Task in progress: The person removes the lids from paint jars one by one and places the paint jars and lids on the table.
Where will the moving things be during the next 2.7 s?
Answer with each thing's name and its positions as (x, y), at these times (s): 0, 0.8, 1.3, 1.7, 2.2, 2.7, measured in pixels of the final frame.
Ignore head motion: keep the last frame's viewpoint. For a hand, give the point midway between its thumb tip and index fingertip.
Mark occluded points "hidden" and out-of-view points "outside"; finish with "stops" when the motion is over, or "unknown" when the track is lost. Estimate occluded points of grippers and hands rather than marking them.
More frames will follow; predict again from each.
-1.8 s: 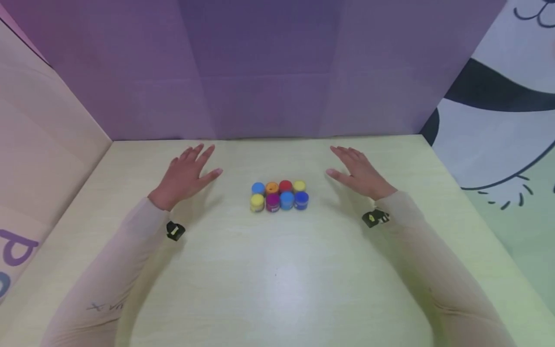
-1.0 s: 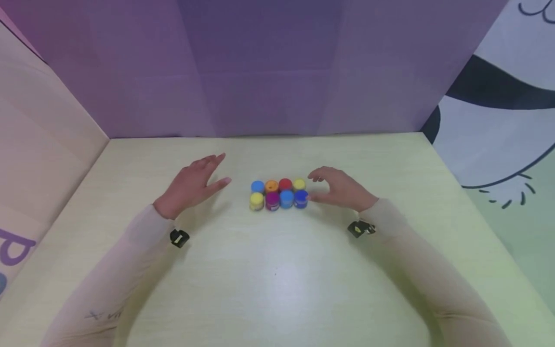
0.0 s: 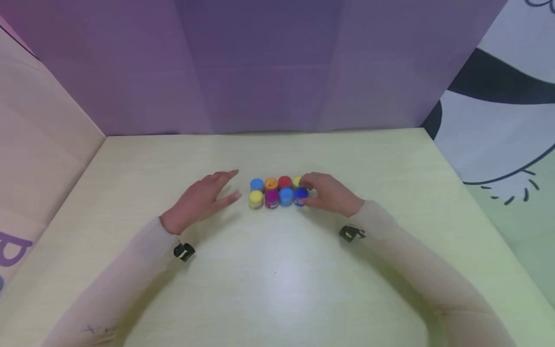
dark blue paint jar: (301, 200) (299, 200) (295, 208) (291, 215) (285, 224) (284, 227)
dark blue lid: (302, 193) (300, 196) (296, 203) (292, 209) (286, 218) (286, 221)
left hand: (240, 183) (248, 197) (258, 207) (270, 216) (280, 227) (283, 228)
right hand: (301, 195) (298, 201) (293, 207) (289, 214) (284, 222) (281, 224)

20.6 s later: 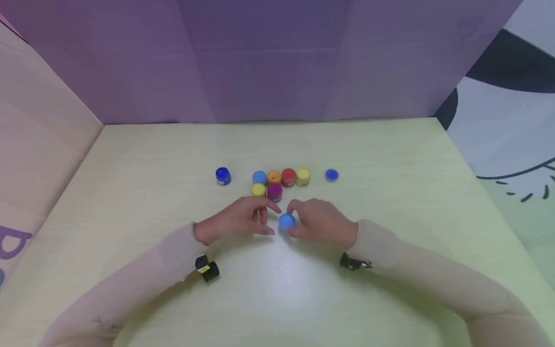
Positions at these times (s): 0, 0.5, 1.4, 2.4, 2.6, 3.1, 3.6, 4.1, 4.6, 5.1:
left hand: (279, 223) (286, 231) (288, 232) (288, 229) (287, 231) (288, 233) stops
right hand: (288, 223) (286, 230) stops

